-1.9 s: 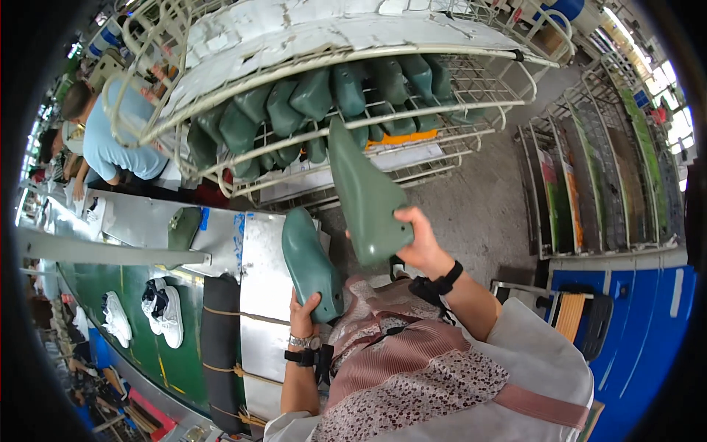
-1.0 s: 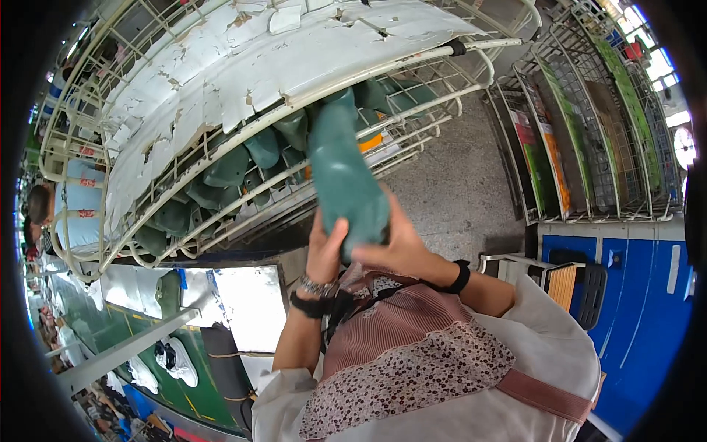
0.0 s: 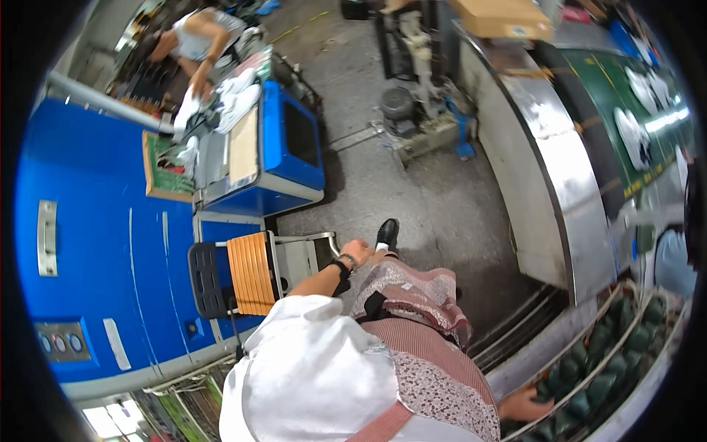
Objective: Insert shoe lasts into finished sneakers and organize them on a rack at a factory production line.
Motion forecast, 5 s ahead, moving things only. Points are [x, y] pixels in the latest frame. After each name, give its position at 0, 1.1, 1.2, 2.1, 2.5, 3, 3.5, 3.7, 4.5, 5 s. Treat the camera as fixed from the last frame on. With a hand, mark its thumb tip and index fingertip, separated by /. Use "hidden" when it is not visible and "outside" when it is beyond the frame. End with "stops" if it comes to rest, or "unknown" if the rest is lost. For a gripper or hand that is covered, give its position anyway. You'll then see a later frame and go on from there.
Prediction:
white sneaker with navy lining: hidden [247, 122] [247, 138] [273, 128] [418, 100] [528, 76] [509, 95] [492, 74] [466, 63] [460, 56]
white sneaker with navy lining: hidden [247, 86] [248, 86] [368, 76] [532, 109] [580, 139] stops
olive green shoe last: hidden [193, 106] [193, 111] [257, 96] [430, 53] outside [496, 4] hidden hidden hidden
olive green shoe last: hidden [234, 92] [235, 94] [349, 56] [520, 77] [583, 115] stops
left hand: [374, 251]/[365, 247] [236, 121]/[231, 126] [240, 137]/[234, 139] [267, 130]/[259, 129] [395, 100]/[391, 91] [520, 78]/[528, 67] [485, 79]/[474, 79] [468, 76]/[464, 75] [447, 78]/[452, 83] [441, 56]/[467, 60]
right hand: [543, 391]/[555, 400] [239, 83]/[248, 74] [234, 85]/[243, 76] [366, 68]/[365, 57] [540, 99]/[537, 85] [562, 111]/[549, 107] [521, 67]/[497, 70] [491, 40]/[502, 33] [454, 39]/[461, 12] [451, 41]/[462, 10]

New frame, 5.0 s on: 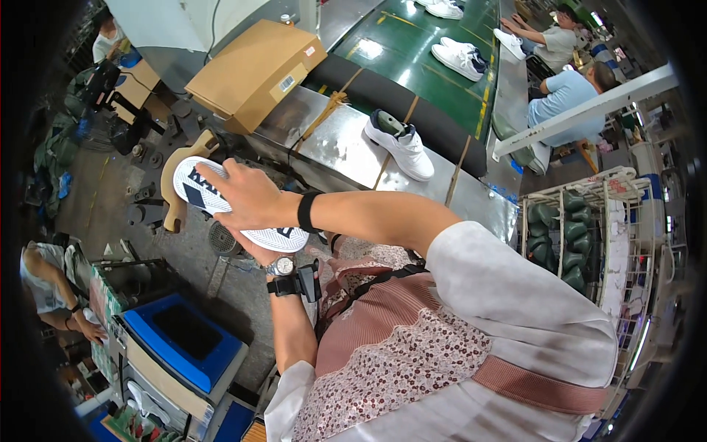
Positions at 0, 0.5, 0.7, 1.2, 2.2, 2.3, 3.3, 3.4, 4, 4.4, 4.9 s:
white sneaker with navy lining: [240, 204] [275, 245] [270, 287] [315, 208] [343, 143] stops
white sneaker with navy lining: [400, 145] [400, 145] [400, 145] [400, 145] [436, 154] [437, 150] [244, 175] [255, 182] [255, 179] [277, 222] [314, 305]
olive green shoe last: hidden [215, 207] [215, 207] [309, 165] hidden hidden [462, 181] stops
olive green shoe last: [390, 124] [390, 124] [390, 124] [390, 124] [407, 114] [409, 112] hidden hidden hidden [207, 184] [246, 204]
left hand: [225, 226]/[247, 195] [262, 270]/[278, 248] [269, 318]/[268, 298] [306, 249]/[289, 246] [427, 137]/[417, 133] [427, 140]/[417, 137] [244, 194]/[245, 179] [252, 205]/[257, 195] [233, 202]/[247, 168] [256, 248]/[276, 214] [313, 325]/[299, 307]
right hand: [222, 218]/[202, 167] [294, 209]/[295, 175] [260, 182]/[256, 190] [320, 187]/[281, 170] [472, 150]/[458, 152] [465, 145]/[444, 149] [218, 208]/[194, 159] [236, 217]/[204, 171] [246, 216]/[213, 168] [284, 213]/[283, 169] [258, 219]/[244, 172]

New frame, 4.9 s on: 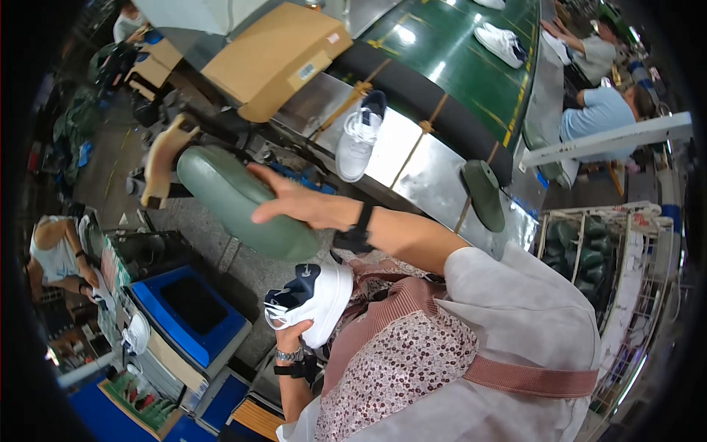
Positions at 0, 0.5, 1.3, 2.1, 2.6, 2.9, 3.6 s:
white sneaker with navy lining: [360, 137] [360, 137] [360, 137] [347, 144] [375, 106] [461, 68] [504, 88]
white sneaker with navy lining: [313, 301] [402, 192] [460, 165] [386, 143] [390, 140] [455, 100] [493, 107]
olive green shoe last: [484, 194] [484, 194] [484, 194] [484, 194] [484, 194] [482, 192] [473, 235]
olive green shoe last: [245, 202] [509, 179] [531, 181] [531, 181] [531, 181] [531, 181] [515, 220]
left hand: [309, 321]/[297, 300] [403, 221]/[371, 181] [455, 200]/[419, 156] [404, 159]/[368, 129] [411, 149]/[399, 122] [463, 98]/[473, 86] [473, 201]/[463, 196]
right hand: [255, 219]/[248, 166] [506, 200]/[527, 185] [497, 160]/[497, 139] [361, 103]/[372, 110] [427, 104]/[424, 104] [477, 186]/[495, 175] [473, 225]/[458, 246]

